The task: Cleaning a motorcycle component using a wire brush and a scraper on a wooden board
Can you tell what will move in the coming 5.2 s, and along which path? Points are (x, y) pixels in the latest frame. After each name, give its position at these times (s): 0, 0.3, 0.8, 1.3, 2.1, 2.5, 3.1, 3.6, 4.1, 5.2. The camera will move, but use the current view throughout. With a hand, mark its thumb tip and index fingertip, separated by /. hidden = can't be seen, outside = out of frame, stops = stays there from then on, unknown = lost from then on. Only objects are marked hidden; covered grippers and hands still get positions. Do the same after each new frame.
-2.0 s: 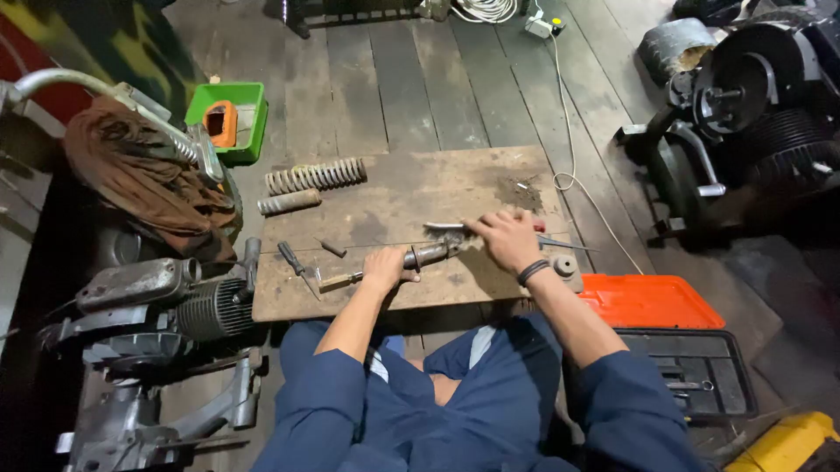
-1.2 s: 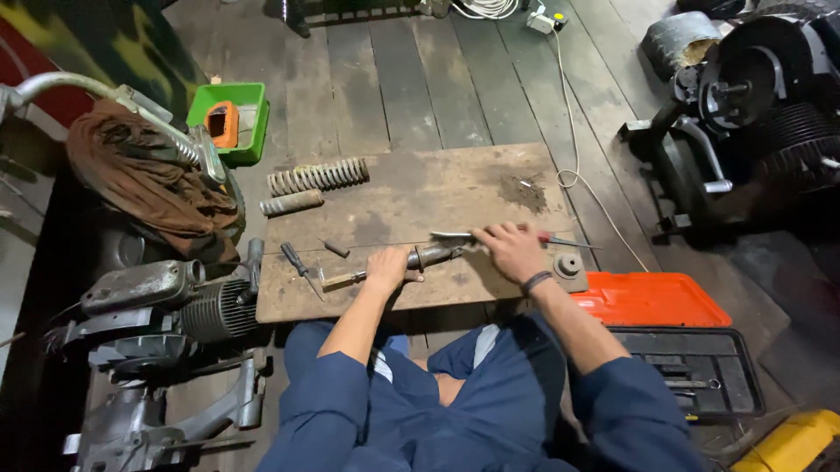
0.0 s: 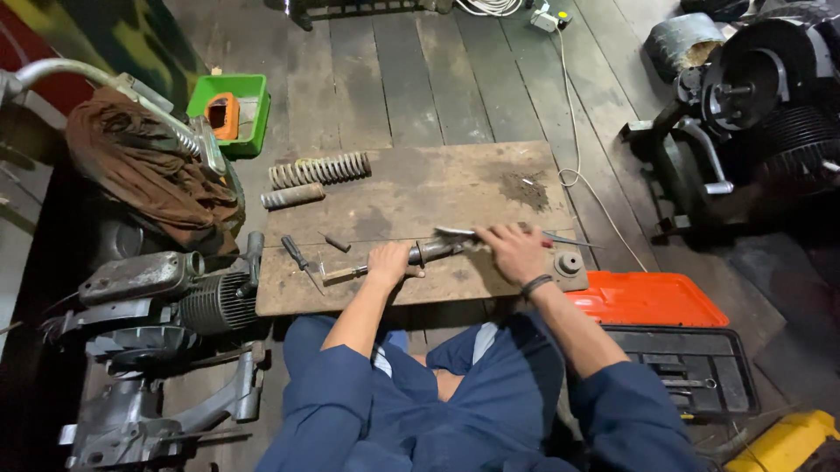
wire brush with red handle: (491, 237) (504, 225) (523, 229) (491, 234) (516, 234) (477, 237) (486, 229) (511, 221) (516, 223) (490, 238)
right hand: (490, 245)/(478, 231) (506, 229)/(492, 215) (522, 231)/(509, 218) (494, 240)/(477, 228) (516, 241)/(502, 228) (473, 249)/(462, 227) (484, 247)/(476, 224) (511, 226)/(494, 214) (513, 227)/(502, 214) (491, 241)/(473, 227)

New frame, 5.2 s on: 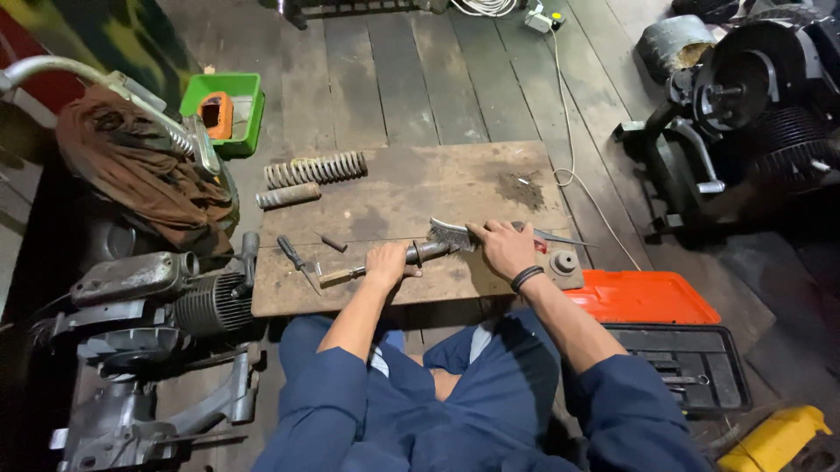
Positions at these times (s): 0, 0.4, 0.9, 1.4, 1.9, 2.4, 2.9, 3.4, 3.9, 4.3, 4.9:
wire brush with red handle: (486, 236) (491, 237) (507, 224) (484, 240) (465, 229) (464, 223) (515, 221) (534, 231) (491, 233) (506, 220) (528, 227)
left hand: (423, 276)/(406, 257) (422, 274)/(406, 256) (418, 273)/(405, 255) (419, 274)/(404, 257) (419, 271)/(406, 254) (419, 276)/(405, 255) (418, 272)/(405, 256) (419, 272)/(406, 255) (420, 273)/(405, 255) (421, 273)/(407, 253) (412, 261)/(404, 255)
right hand: (486, 239)/(468, 225) (486, 247)/(477, 226) (508, 228)/(494, 215) (480, 249)/(469, 236) (464, 236)/(450, 226) (461, 232)/(450, 220) (516, 227)/(497, 214) (534, 239)/(516, 227) (485, 243)/(478, 228) (505, 230)/(490, 212) (530, 234)/(514, 220)

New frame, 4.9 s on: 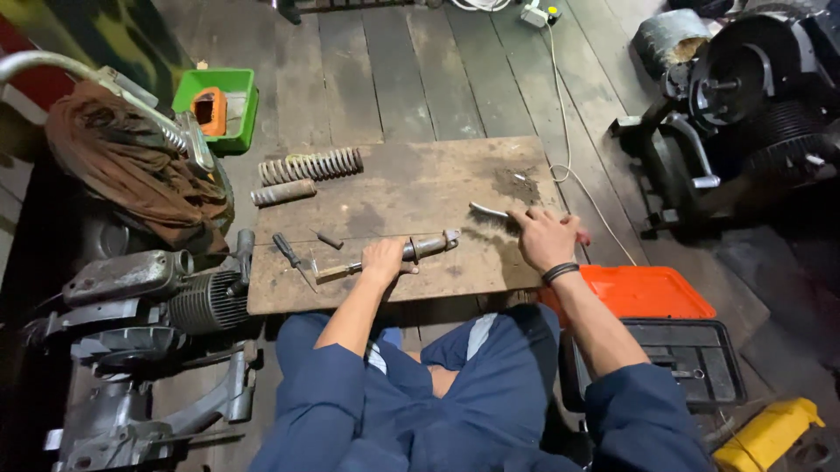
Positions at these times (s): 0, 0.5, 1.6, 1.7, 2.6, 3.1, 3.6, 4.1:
wire brush with red handle: (526, 223) (484, 230) (514, 236) (514, 232) (492, 223) (502, 203) (491, 218) (487, 218)
left hand: (410, 257)/(402, 252) (414, 263)/(402, 252) (420, 274)/(404, 254) stops
right hand: (528, 230)/(512, 216) (483, 233)/(469, 224) (511, 243)/(501, 220) (512, 242)/(504, 218) (494, 227)/(501, 216) (503, 211)/(507, 207) (489, 225)/(501, 223) (488, 226)/(497, 223)

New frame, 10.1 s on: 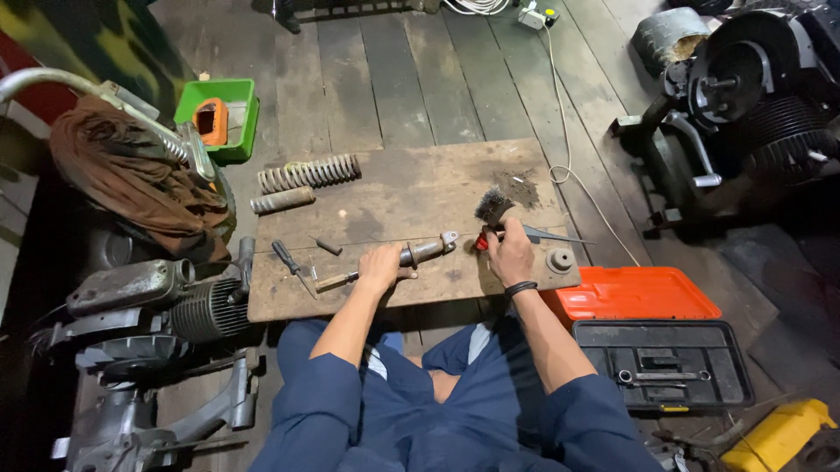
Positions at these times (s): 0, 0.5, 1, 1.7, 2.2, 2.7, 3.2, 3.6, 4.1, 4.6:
wire brush with red handle: (491, 220) (496, 217) (492, 220) (488, 220) (475, 215) (479, 218) (484, 222) (484, 222) (474, 228) (452, 246)
right hand: (487, 231)/(499, 226) (491, 228)/(503, 224) (487, 230)/(500, 224) (485, 229)/(497, 226) (475, 222)/(485, 221) (482, 226)/(488, 221) (488, 231)/(495, 229) (487, 231)/(492, 227) (475, 234)/(478, 225) (451, 252)/(453, 246)

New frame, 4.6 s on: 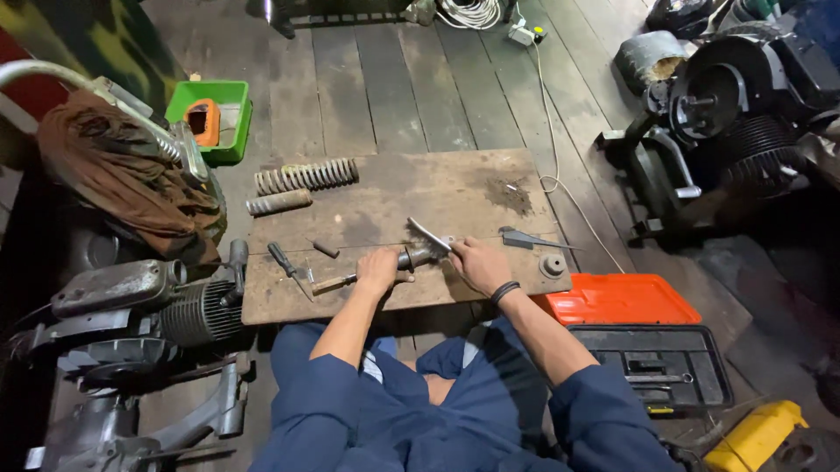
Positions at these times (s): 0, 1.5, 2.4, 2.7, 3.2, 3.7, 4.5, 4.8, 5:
wire brush with red handle: (450, 249) (481, 249) (509, 237) (448, 236) (481, 227) (493, 231) (493, 229) (448, 233) (466, 235)
right hand: (450, 255)/(452, 249) (484, 254)/(485, 248) (510, 243)/(505, 237) (451, 242)/(450, 235) (488, 226)/(481, 223) (496, 240)/(493, 228) (490, 233)/(492, 226) (446, 238)/(445, 232) (466, 240)/(461, 232)

